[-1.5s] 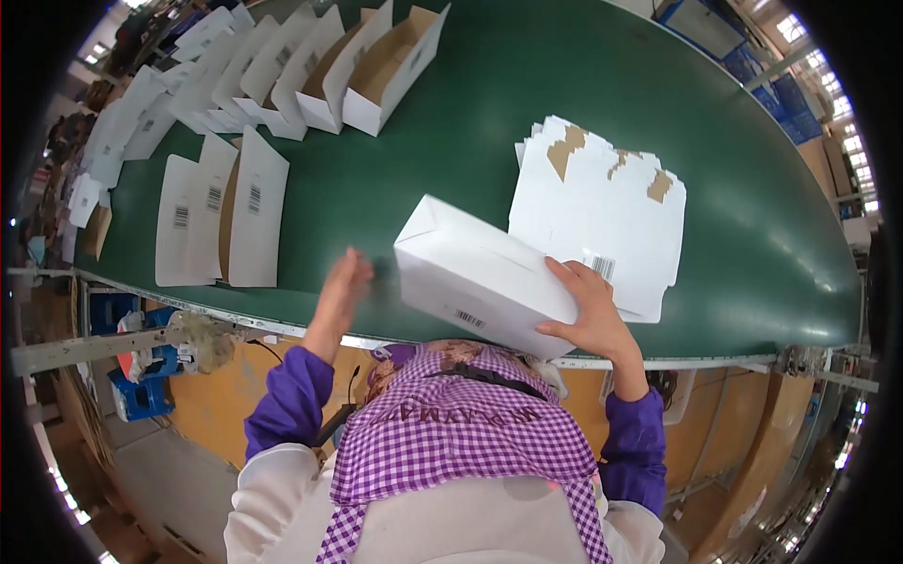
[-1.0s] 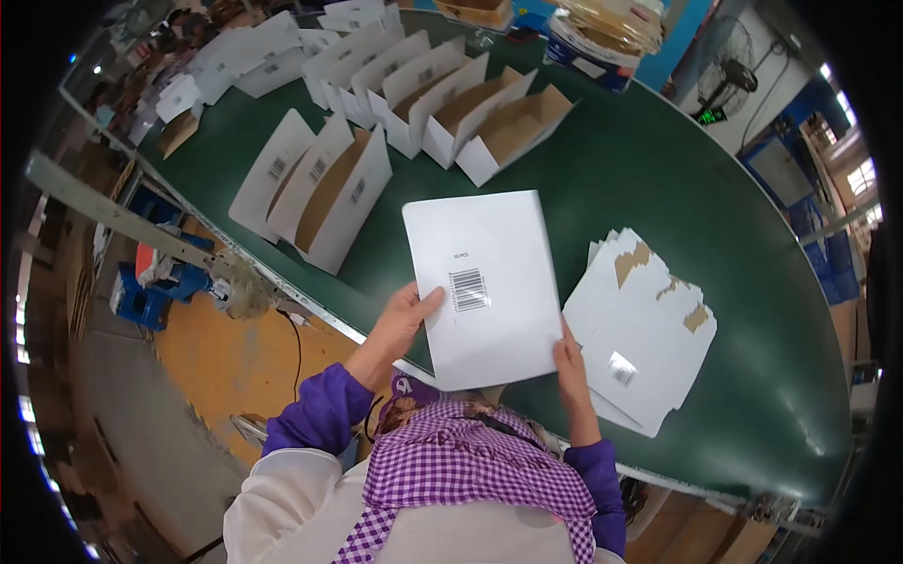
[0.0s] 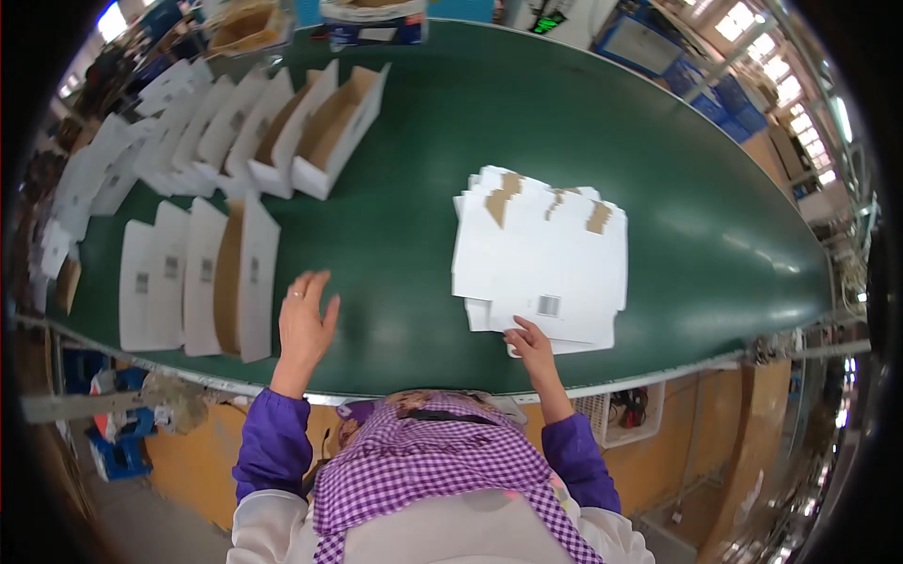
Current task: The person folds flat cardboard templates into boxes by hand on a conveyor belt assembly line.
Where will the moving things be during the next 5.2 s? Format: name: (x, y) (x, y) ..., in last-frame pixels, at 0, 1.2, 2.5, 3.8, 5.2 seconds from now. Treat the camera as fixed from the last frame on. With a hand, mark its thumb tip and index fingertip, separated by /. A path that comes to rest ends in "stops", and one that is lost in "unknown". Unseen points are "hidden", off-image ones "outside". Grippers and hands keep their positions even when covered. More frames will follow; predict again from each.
white cardboard box with barcode: (543, 261) (541, 263) (507, 295) (383, 382) (419, 350)
left hand: (320, 299)/(311, 273) (446, 262)/(434, 246) (423, 263)/(402, 254) (324, 321)/(342, 302) (365, 355)/(330, 312)
right hand: (510, 333)/(513, 320) (591, 285)/(605, 278) (606, 263)/(604, 240) (508, 294)/(514, 234) (454, 330)/(459, 329)

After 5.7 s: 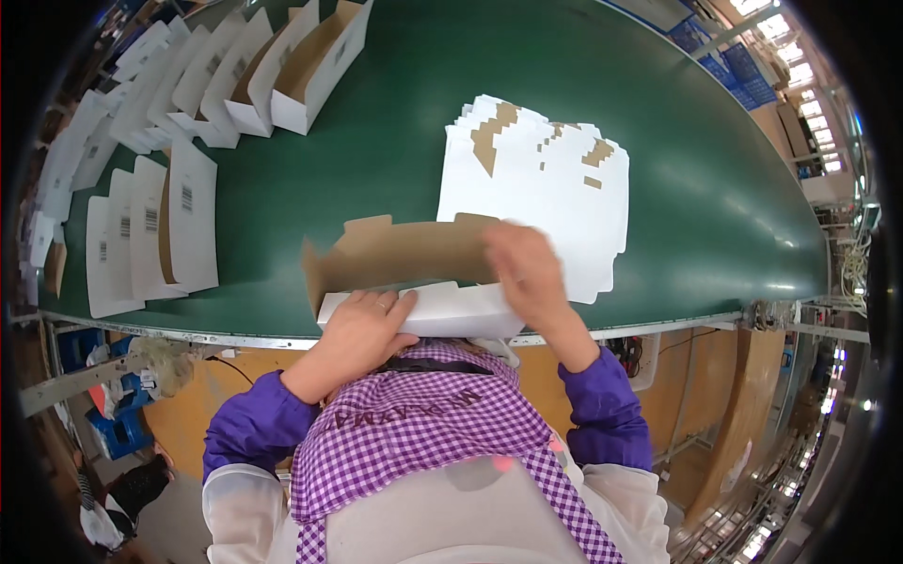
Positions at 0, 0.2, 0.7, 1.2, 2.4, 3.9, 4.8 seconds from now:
white cardboard box with barcode: (416, 282) (433, 277) (415, 284) (387, 287) (391, 328) (387, 322) (409, 295)
left hand: (409, 341)/(411, 299) (410, 337)/(412, 293) (406, 346)/(409, 298) (316, 298)/(285, 268) (350, 292)/(352, 283) (343, 288)/(341, 268) (356, 347)/(358, 265)
right hand: (500, 252)/(500, 233) (541, 254)/(555, 221) (512, 271)/(515, 242) (501, 273)/(491, 245) (506, 264)/(495, 250) (480, 281)/(473, 251) (485, 341)/(473, 260)

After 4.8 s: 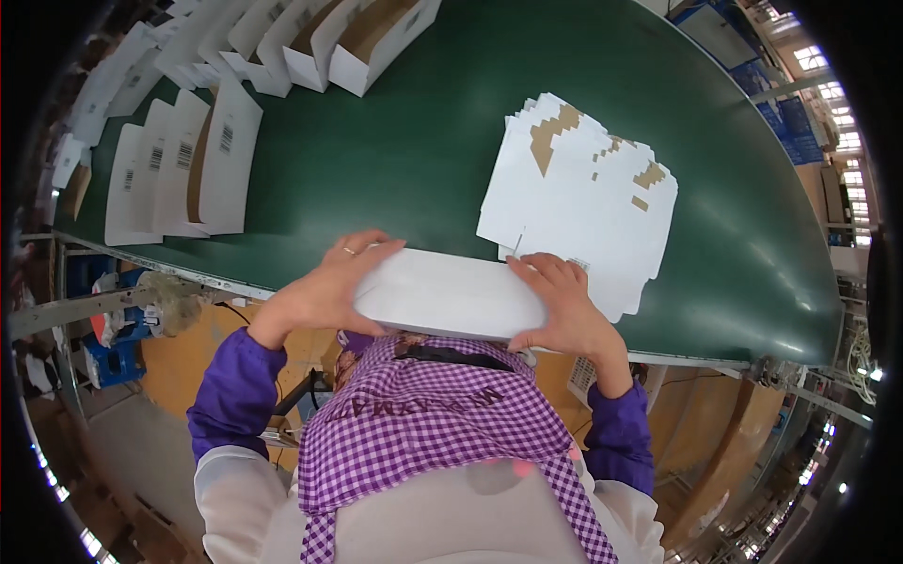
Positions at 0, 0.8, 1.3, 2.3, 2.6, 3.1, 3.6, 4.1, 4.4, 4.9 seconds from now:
white cardboard box with barcode: (451, 293) (427, 213) (387, 206) (215, 166) (260, 168) (239, 169) stops
white cardboard box with barcode: (578, 204) (578, 204) (578, 204) (578, 204) (578, 204) (578, 204) (625, 230) (620, 230) (602, 244) (598, 244)
left hand: (379, 333)/(396, 248) (366, 240)/(371, 222) (387, 252)/(380, 225) (257, 201)/(247, 167) (340, 210)/(327, 183) (271, 184)/(263, 172) (383, 204)/(380, 190) (486, 222)/(476, 196) (478, 211)/(460, 195) (459, 156)/(425, 145)
right hand: (510, 348)/(513, 265) (520, 254)/(536, 190) (493, 220)/(464, 220) (472, 262)/(468, 253) (512, 270)/(506, 258) (602, 264)/(610, 254) (626, 248)/(644, 245) (622, 249)/(642, 244) (628, 250)/(639, 252) (641, 263)/(638, 255)

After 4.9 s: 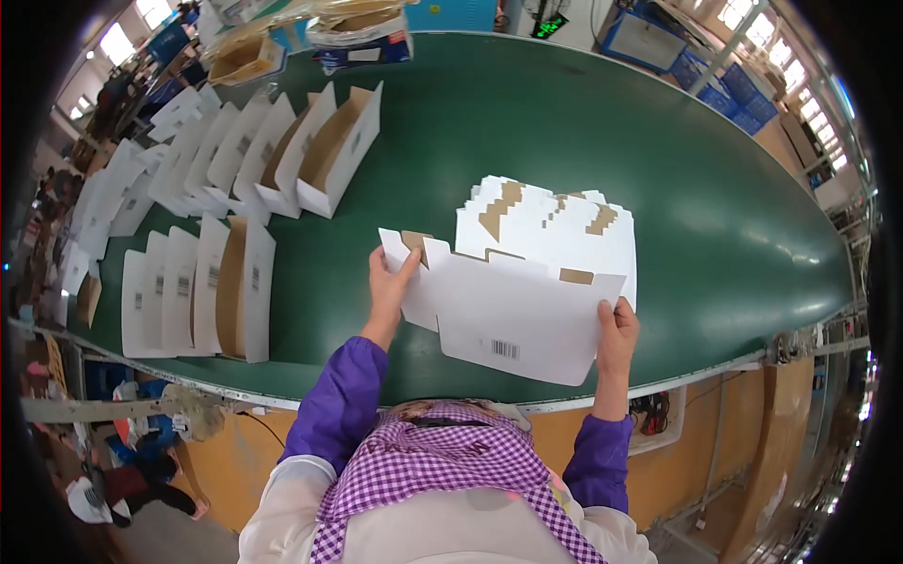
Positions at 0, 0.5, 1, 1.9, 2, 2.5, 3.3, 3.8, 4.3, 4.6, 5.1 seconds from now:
white cardboard box with barcode: (508, 310) (494, 324) (473, 335) (452, 352) (451, 357) (446, 353) (446, 356) (446, 363) (440, 364) stops
left hand: (419, 255)/(392, 250) (397, 282)/(384, 259) (370, 293)/(360, 254) (365, 325)/(364, 286) (364, 325)/(346, 288) (446, 407)/(465, 363) (447, 403)/(459, 359) (445, 407)/(456, 367) (445, 417)/(452, 369) (445, 410)/(453, 368) (378, 354)/(362, 316)
right hand: (602, 304)/(598, 297) (589, 334)/(585, 317) (558, 348)/(558, 330) (475, 345)/(488, 349) (472, 352)/(486, 357) (515, 327)/(525, 301) (541, 338)/(534, 319) (533, 330)/(515, 318) (521, 343)/(512, 323) (523, 342)/(513, 323) (536, 346)/(529, 326)

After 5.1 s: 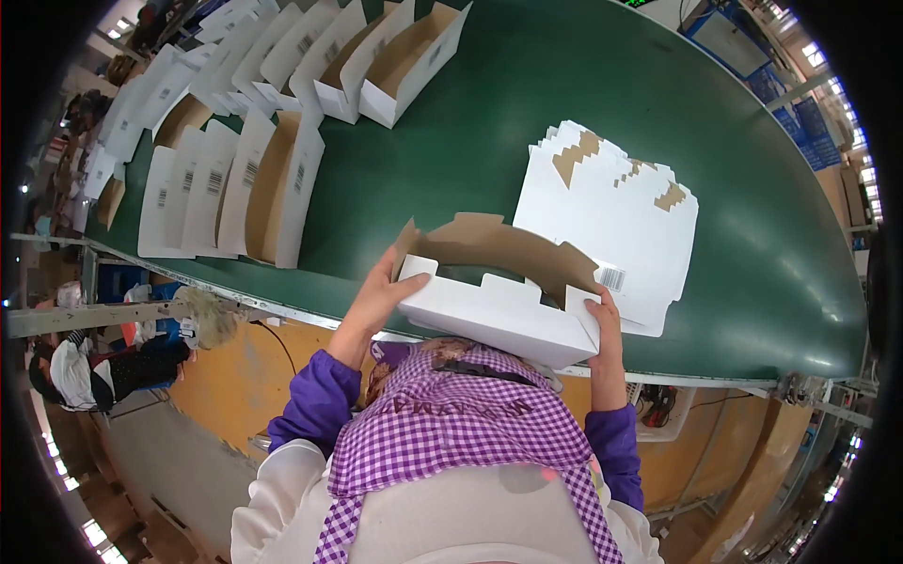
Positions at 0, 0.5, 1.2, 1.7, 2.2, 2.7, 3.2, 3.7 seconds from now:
white cardboard box with barcode: (497, 293) (505, 297) (501, 303) (510, 310) (510, 312) (505, 302) (470, 232) (297, 196)
left hand: (426, 278)/(413, 233) (404, 278)/(404, 242) (420, 278)/(426, 235) (437, 289)/(446, 263) (462, 294)/(459, 255) (430, 286)/(447, 235) (415, 259)/(430, 247) (332, 213)/(325, 203)
right hand: (588, 305)/(584, 282) (588, 302)/(585, 284) (588, 302)/(587, 277) (582, 328)/(572, 305) (557, 323)/(568, 288) (557, 360)/(565, 290) (556, 272)/(560, 233) (486, 283)/(494, 248)

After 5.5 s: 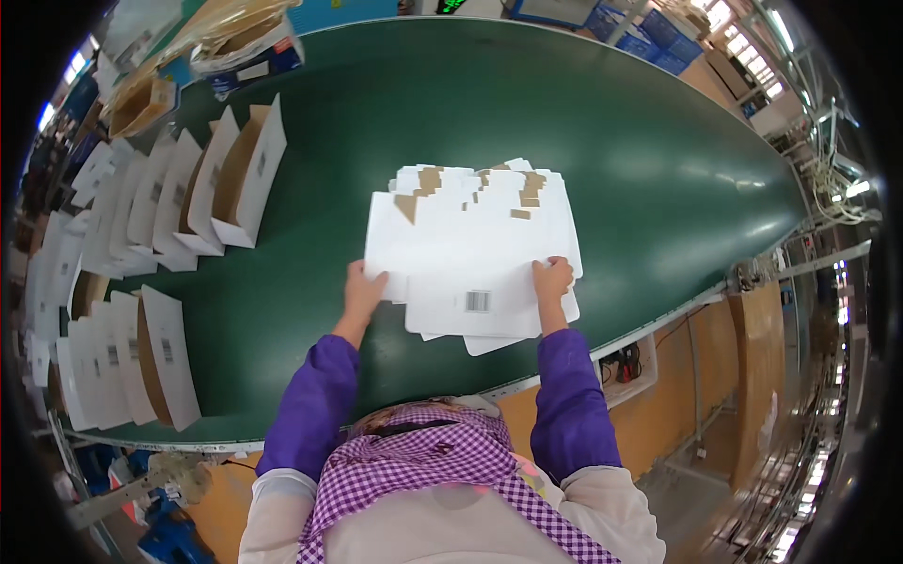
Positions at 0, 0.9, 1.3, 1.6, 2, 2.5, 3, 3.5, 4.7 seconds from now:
white cardboard box with barcode: (466, 264) (439, 315) (423, 338) (406, 347) (395, 351) (380, 374) (380, 381) (369, 381) (369, 389)
left hand: (381, 274)/(362, 265) (349, 258)/(317, 254) (328, 291)/(314, 261) (321, 318)/(323, 280) (332, 353)/(301, 306) (370, 387)/(343, 336) (417, 425)/(418, 374) (417, 420)/(414, 373) (306, 394)/(295, 360)
right hand: (533, 265)/(551, 259) (523, 332)/(521, 297) (493, 294)/(492, 239) (499, 273)/(518, 231) (498, 292)/(525, 234) (457, 353)/(487, 288) (466, 350)/(472, 308) (461, 353)/(461, 329) (463, 345)/(453, 323)

